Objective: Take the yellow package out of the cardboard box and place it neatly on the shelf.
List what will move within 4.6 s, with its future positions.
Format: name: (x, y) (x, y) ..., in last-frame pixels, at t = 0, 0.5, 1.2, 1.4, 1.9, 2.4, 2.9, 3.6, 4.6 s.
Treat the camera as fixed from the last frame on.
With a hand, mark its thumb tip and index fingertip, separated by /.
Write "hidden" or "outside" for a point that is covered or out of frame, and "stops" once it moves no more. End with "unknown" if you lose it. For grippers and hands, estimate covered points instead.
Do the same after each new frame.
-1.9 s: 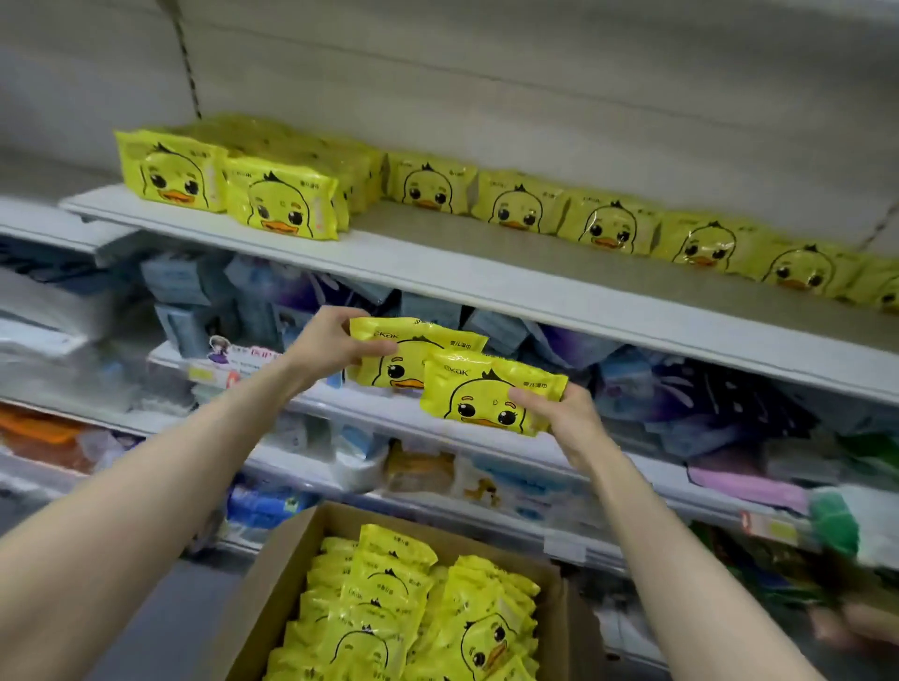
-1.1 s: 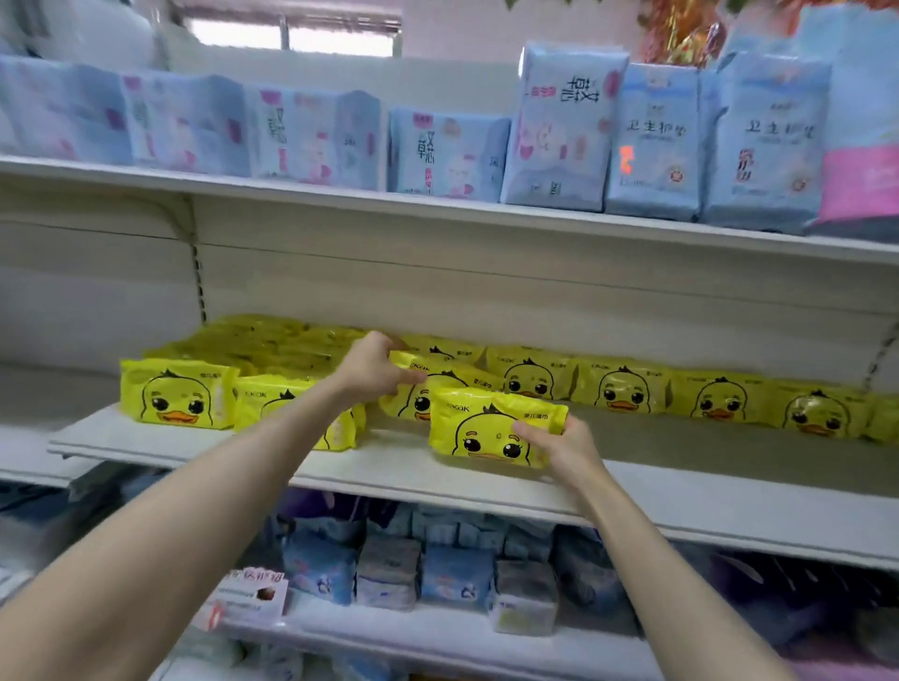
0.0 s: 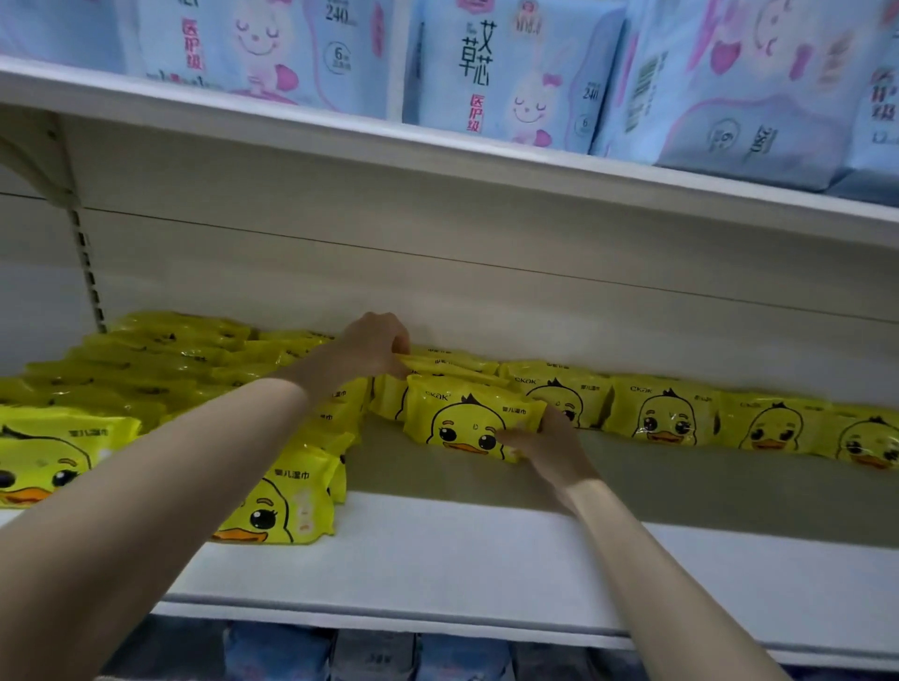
yellow duck wipes pack: (471, 418) (444, 414) (434, 409) (433, 409) (439, 414) (439, 414) hidden hidden hidden
left hand: (408, 374)/(404, 355) (417, 394)/(410, 367) (402, 392)/(395, 360) (403, 386)/(401, 348) (506, 505)/(478, 448) outside outside outside outside
right hand: (492, 437)/(503, 419) (463, 429)/(478, 408) (464, 435)/(486, 406) (475, 425)/(499, 394) (547, 493)/(559, 456) outside outside outside outside

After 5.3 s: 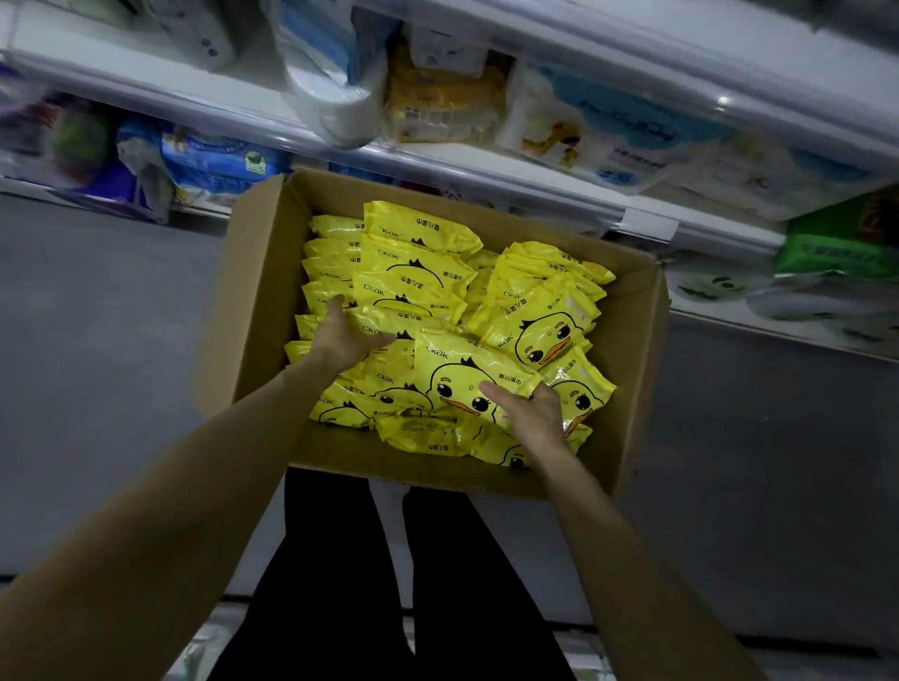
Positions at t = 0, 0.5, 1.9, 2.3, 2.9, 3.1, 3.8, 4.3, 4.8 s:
yellow duck wipes pack: (395, 334) (393, 307) hidden hidden hidden hidden hidden hidden hidden
yellow duck wipes pack: (472, 379) (493, 369) hidden hidden hidden hidden hidden hidden hidden
left hand: (395, 336)/(344, 295) (388, 308)/(345, 262) unknown
right hand: (478, 379)/(499, 388) (504, 369)/(524, 368) unknown

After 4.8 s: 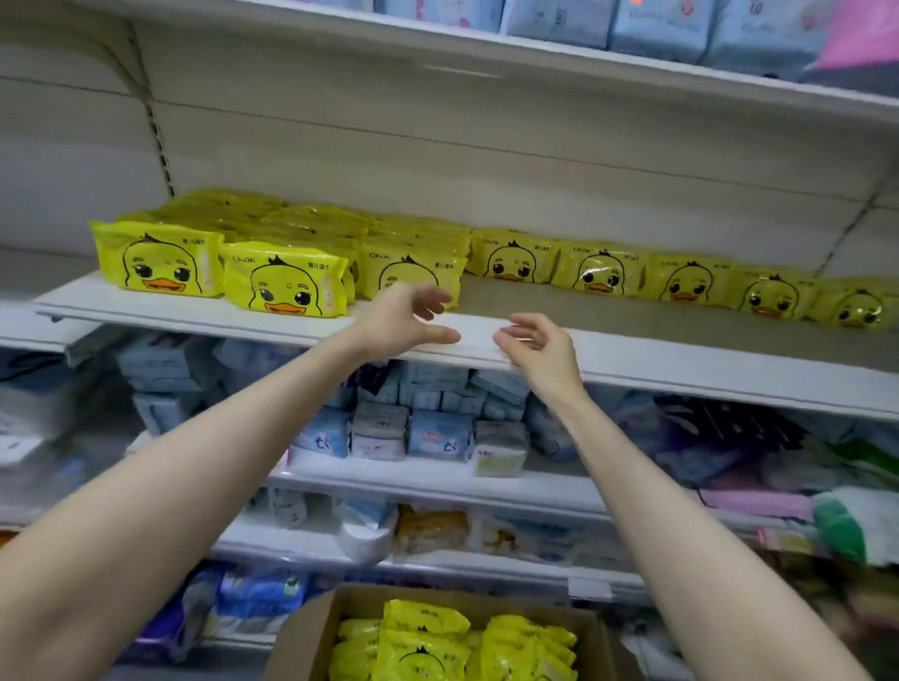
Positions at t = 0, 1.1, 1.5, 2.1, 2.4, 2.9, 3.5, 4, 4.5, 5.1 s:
yellow duck wipes pack: hidden hidden hidden (531, 651) (531, 651) (536, 680) (512, 614) (457, 454) (426, 303) (407, 263)
yellow duck wipes pack: hidden outside outside outside outside outside (538, 662) (503, 487) (485, 363) (461, 311)
left hand: (462, 334)/(453, 298) outside/(489, 673) outside outside outside outside (479, 602)/(473, 600) (423, 425)/(406, 432) (401, 275)/(389, 277) (402, 250)/(388, 236)
right hand: (494, 332)/(506, 317) (549, 675)/(555, 660) outside outside/(567, 670) outside outside (548, 656)/(566, 647) (515, 495)/(527, 481) (500, 365)/(525, 364) (467, 309)/(493, 319)

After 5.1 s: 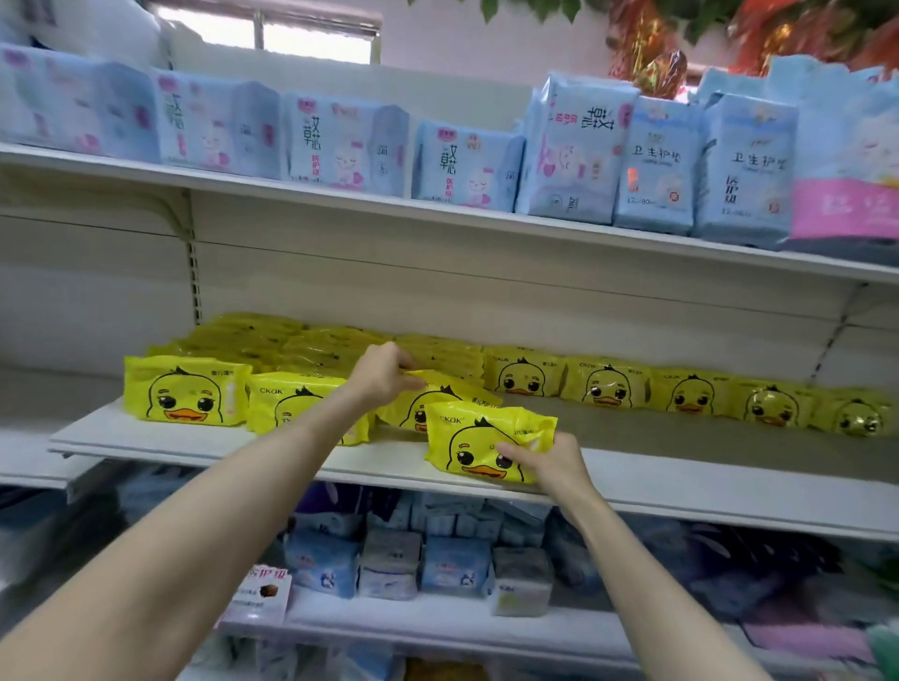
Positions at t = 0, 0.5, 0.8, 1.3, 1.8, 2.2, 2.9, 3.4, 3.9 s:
yellow duck wipes pack: (489, 444) (464, 432) (436, 420) stops
left hand: (426, 381)/(411, 366) (410, 363)/(404, 354) (414, 417)/(408, 372) (415, 416)/(407, 370) (425, 413)/(413, 362) (460, 453)/(438, 410) outside/(526, 670) outside outside
right hand: (495, 442)/(522, 453) (473, 441)/(490, 419) (448, 428)/(463, 406) (447, 442)/(480, 417) (459, 437)/(494, 409) (513, 455)/(528, 437) outside outside outside

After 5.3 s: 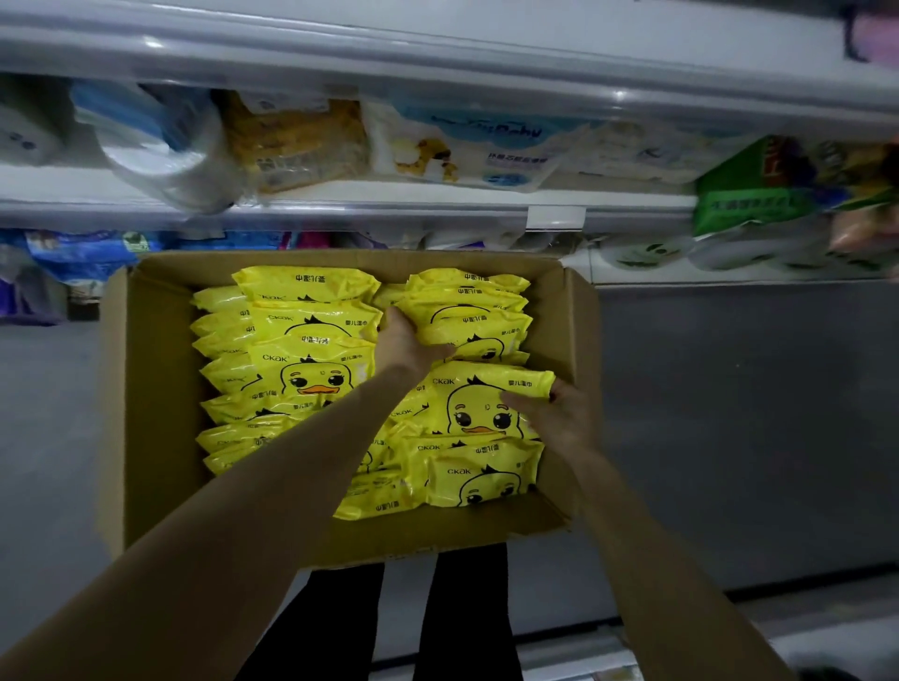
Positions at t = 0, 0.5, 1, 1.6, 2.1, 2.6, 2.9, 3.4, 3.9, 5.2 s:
yellow duck wipes pack: (466, 334) (450, 335) (654, 95) hidden hidden hidden hidden hidden hidden hidden
yellow duck wipes pack: (487, 403) (532, 400) (785, 251) hidden hidden hidden hidden hidden hidden hidden
left hand: (454, 347)/(409, 320) (452, 333)/(430, 319) (559, 79)/(551, 77) unknown
right hand: (499, 390)/(513, 386) (543, 390)/(556, 371) (787, 215)/(849, 157) unknown

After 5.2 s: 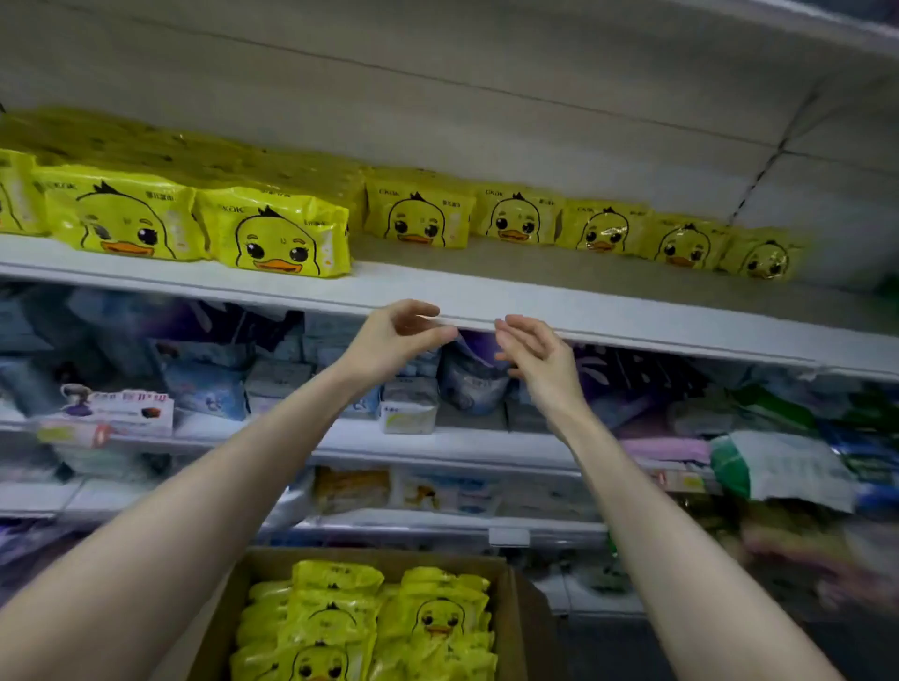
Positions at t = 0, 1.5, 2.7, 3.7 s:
yellow duck wipes pack: (440, 614) (440, 614) (443, 604) (453, 372)
yellow duck wipes pack: hidden (413, 676) (451, 658) (484, 425)
left hand: (453, 330)/(442, 313) outside/(383, 669) (428, 604)/(410, 589) (418, 359)/(398, 361)
right hand: (500, 334)/(501, 324) (438, 668)/(452, 653) (457, 654)/(462, 647) (501, 431)/(508, 413)

